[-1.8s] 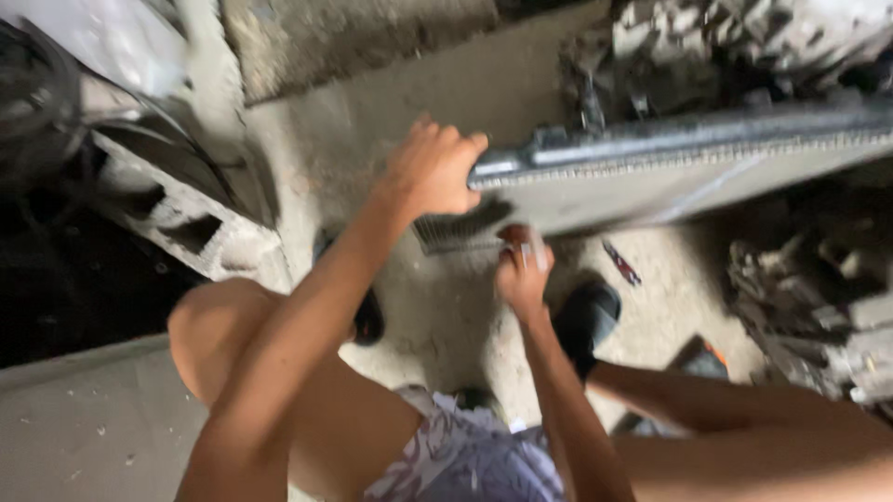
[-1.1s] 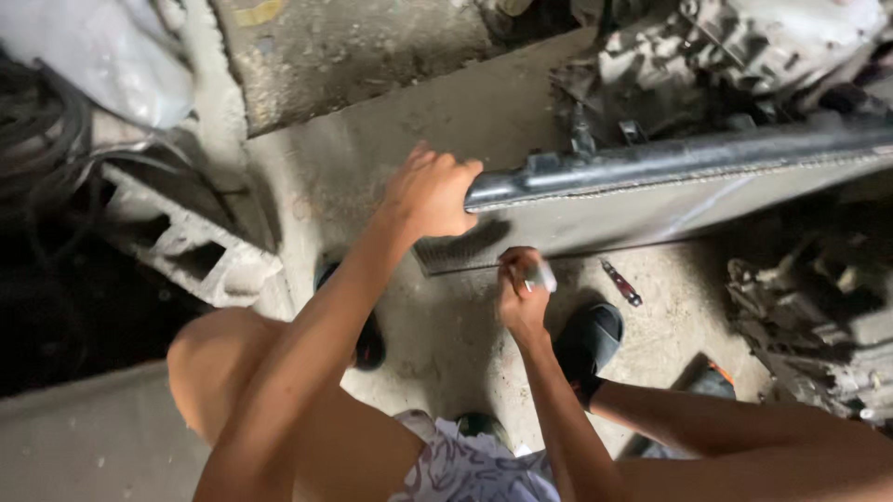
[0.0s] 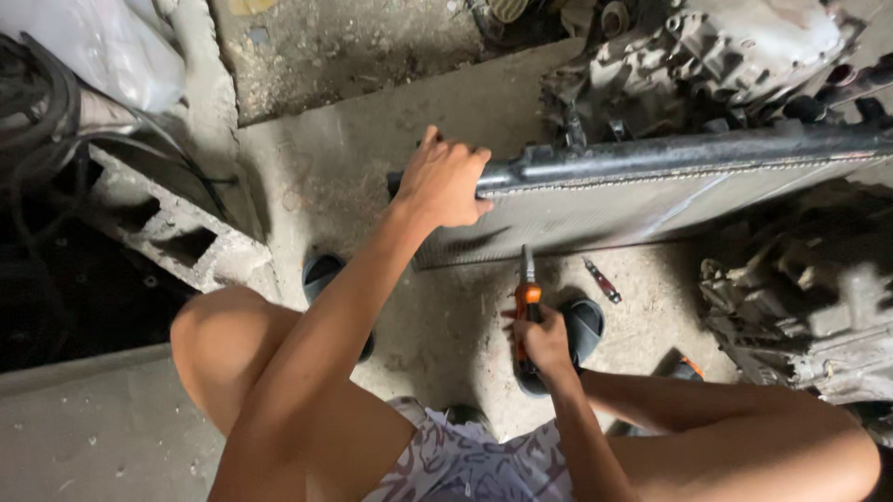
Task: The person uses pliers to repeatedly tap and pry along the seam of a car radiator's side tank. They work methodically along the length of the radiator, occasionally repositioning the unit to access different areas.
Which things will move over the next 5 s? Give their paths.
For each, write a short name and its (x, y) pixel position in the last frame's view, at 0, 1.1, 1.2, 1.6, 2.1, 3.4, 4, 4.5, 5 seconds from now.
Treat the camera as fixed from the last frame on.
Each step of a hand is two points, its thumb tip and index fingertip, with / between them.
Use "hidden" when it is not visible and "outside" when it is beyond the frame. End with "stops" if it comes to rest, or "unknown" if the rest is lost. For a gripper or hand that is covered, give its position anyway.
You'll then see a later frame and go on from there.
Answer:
orange-handled pliers: (529, 298) (524, 254) (522, 254) (520, 256) (524, 265) (521, 261) (525, 262) (527, 268) (529, 259)
left hand: (484, 208)/(477, 164) (502, 199)/(480, 161) (534, 173)/(498, 147) (575, 190)/(544, 163) (584, 187)/(543, 166) (586, 185)/(556, 152) (585, 183)/(553, 163) (591, 183)/(556, 154) (588, 185)/(555, 164)
right hand: (520, 325)/(514, 307) (514, 288)/(513, 274) (510, 288)/(510, 274) (511, 300)/(505, 265) (516, 311)/(508, 273) (515, 311)/(509, 288) (522, 307)/(525, 273) (528, 325)/(506, 279) (525, 316)/(508, 271)

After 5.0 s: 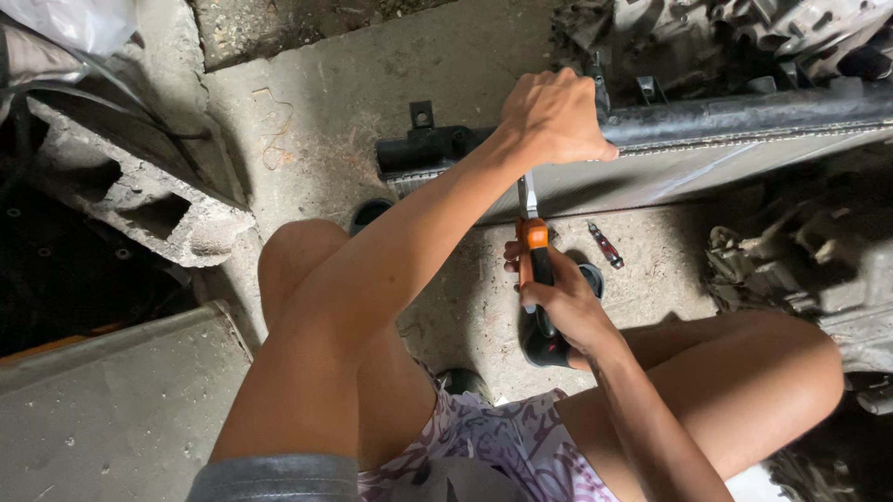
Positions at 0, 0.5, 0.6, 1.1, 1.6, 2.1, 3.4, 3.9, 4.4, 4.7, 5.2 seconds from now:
orange-handled pliers: (534, 240) (532, 242) (532, 242) (530, 242) (534, 248) (534, 237) (530, 269) (580, 263) (590, 266) (589, 269) (580, 269)
left hand: (605, 157)/(568, 129) (604, 160)/(576, 115) (603, 159)/(581, 105) (601, 159)/(565, 130) (607, 161)/(572, 122) (567, 260)/(521, 250) (550, 289)/(527, 269) (556, 171)/(557, 86) (583, 172)/(557, 107) (578, 168)/(547, 109) (581, 167)/(548, 111)
right hand: (528, 303)/(510, 251) (521, 290)/(509, 261) (523, 292)/(510, 256) (516, 288)/(514, 269) (528, 302)/(519, 272) (533, 292)/(526, 290) (542, 304)/(531, 279) (578, 315)/(557, 246) (578, 313)/(561, 269) (577, 314)/(568, 279) (565, 307)/(555, 268)

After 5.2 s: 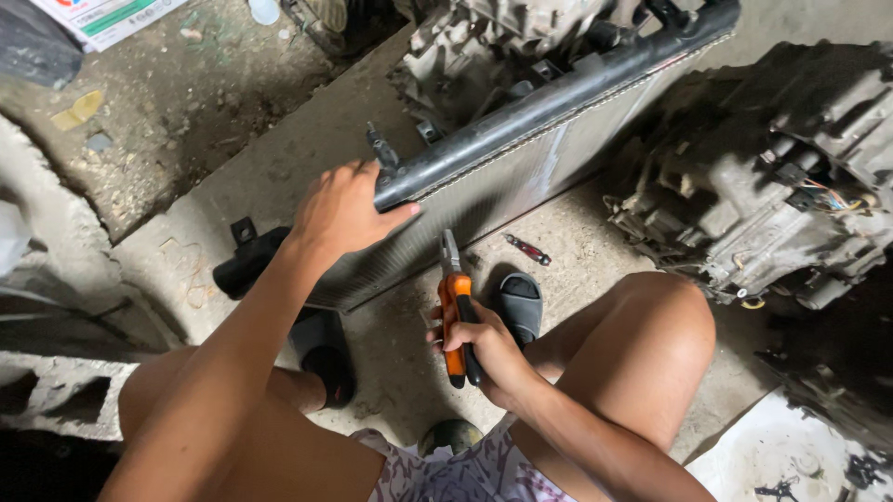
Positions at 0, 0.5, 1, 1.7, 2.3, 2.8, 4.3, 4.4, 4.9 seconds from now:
orange-handled pliers: (456, 298) (455, 299) (455, 302) (451, 306) (452, 304) (446, 304) (535, 278) (536, 278) (523, 277)
left hand: (414, 210)/(371, 174) (412, 211)/(371, 171) (413, 214)/(370, 176) (412, 215)/(372, 169) (398, 225)/(373, 174) (396, 224)/(369, 168) (484, 162)/(475, 117) stops
right hand: (452, 340)/(437, 306) (451, 344)/(443, 319) (452, 343)/(445, 331) (454, 349)/(442, 333) (454, 347)/(439, 324) (461, 359)/(432, 305) (520, 345)/(514, 287) (518, 343)/(512, 282) (508, 343)/(503, 289)

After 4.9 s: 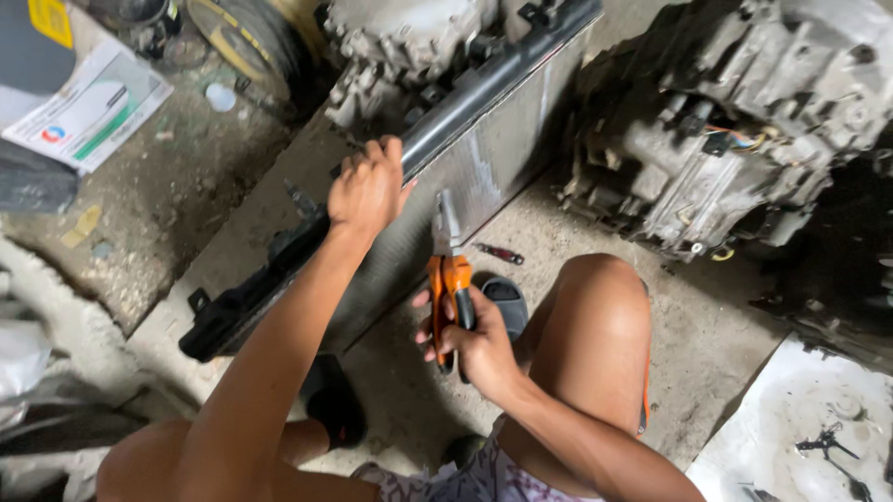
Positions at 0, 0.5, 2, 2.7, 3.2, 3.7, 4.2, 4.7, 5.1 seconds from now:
car radiator with black tank: (424, 195) (424, 191) (319, 307) (320, 300) (308, 284) (304, 270) (304, 243) (301, 239) (304, 247)
orange-handled pliers: (449, 279) (440, 275) (586, 253) (588, 253) (585, 251) (588, 250) (580, 248) (578, 246) (616, 277)
left hand: (410, 182)/(379, 145) (409, 188)/(389, 138) (261, 332)/(260, 282) (267, 309)/(265, 259) (256, 293)/(253, 248) (243, 274)/(241, 234) (245, 262)/(238, 203) (254, 242)/(231, 170) (299, 191)/(253, 181)
right hand: (448, 343)/(434, 295) (440, 341)/(422, 293) (539, 324)/(557, 294) (549, 321)/(563, 288) (550, 321)/(563, 288) (549, 323)/(565, 287) (546, 319)/(561, 281) (543, 310)/(559, 285) (552, 275)/(580, 246)

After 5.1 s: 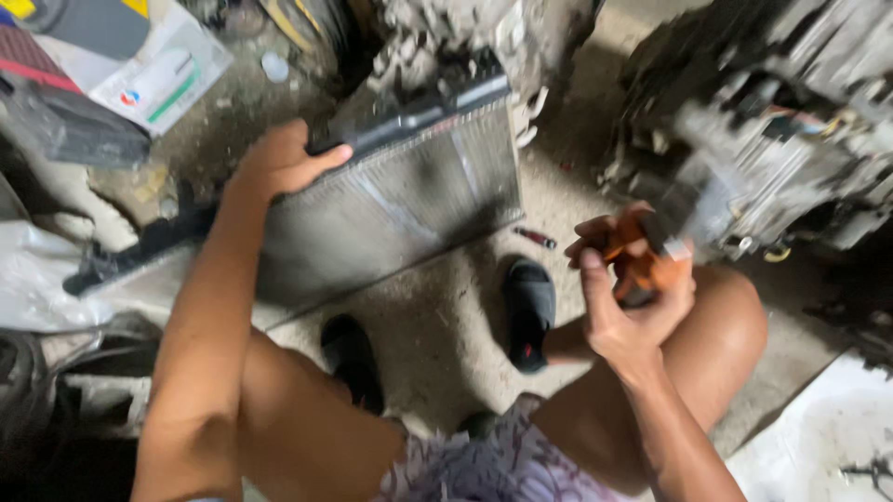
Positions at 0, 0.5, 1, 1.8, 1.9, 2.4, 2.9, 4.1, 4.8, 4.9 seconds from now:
car radiator with black tank: (349, 209) (329, 223) (357, 202) (376, 196) (377, 194) (378, 196) (372, 196) (371, 200) (367, 190) (371, 193)
orange-handled pliers: (650, 248) (584, 155) (531, 192) (519, 200) (522, 200) (524, 209) (513, 191) (520, 166) (513, 199) (493, 172)
left hand: (348, 155)/(307, 144) (375, 132)/(361, 107) (459, 163)/(415, 124) (436, 159)/(405, 134) (436, 158)/(406, 133) (439, 160)/(408, 137) (438, 160)/(411, 138) (440, 159)/(412, 141) stops
right hand: (584, 243)/(616, 215) (545, 150)/(553, 153) (507, 195)/(504, 204) (497, 199)/(494, 208) (500, 199)/(496, 207) (497, 193)/(497, 197) (490, 174)/(493, 175) (500, 167)/(508, 168) (483, 179)/(484, 178) (477, 180)/(487, 176)

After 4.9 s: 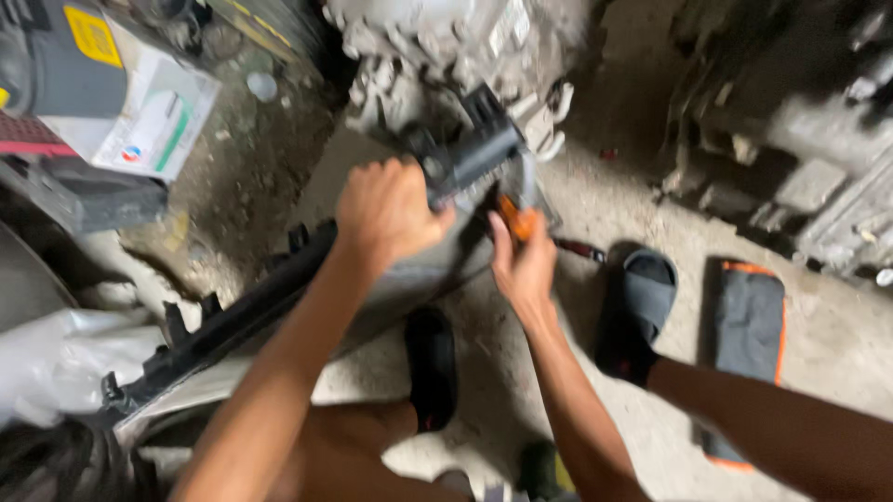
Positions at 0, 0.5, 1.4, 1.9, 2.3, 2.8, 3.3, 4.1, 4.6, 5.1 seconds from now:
car radiator with black tank: (374, 273) (375, 278) (369, 274) (369, 276) (373, 273) (374, 268) (370, 272) (368, 273) (365, 276) (358, 286)
orange-handled pliers: (519, 212) (520, 211) (560, 246) (532, 246) (511, 207) (512, 201) (511, 194) (527, 186) (588, 234) (541, 262)
left hand: (447, 206)/(411, 189) (445, 211)/(411, 198) (446, 210)/(412, 186) (444, 204)/(410, 188) (450, 208)/(414, 190) (455, 208)/(419, 190) (453, 205)/(425, 191) (460, 202)/(423, 187) (464, 207)/(420, 190) (468, 204)/(419, 179)
right hand: (501, 225)/(513, 217) (510, 227)/(525, 222) (517, 224)/(518, 219) (509, 231)/(514, 223) (498, 225)/(510, 223) (494, 212)/(517, 205) (494, 207)/(509, 198) (513, 196)/(527, 187) (536, 241)/(544, 233) (498, 247)/(496, 247)

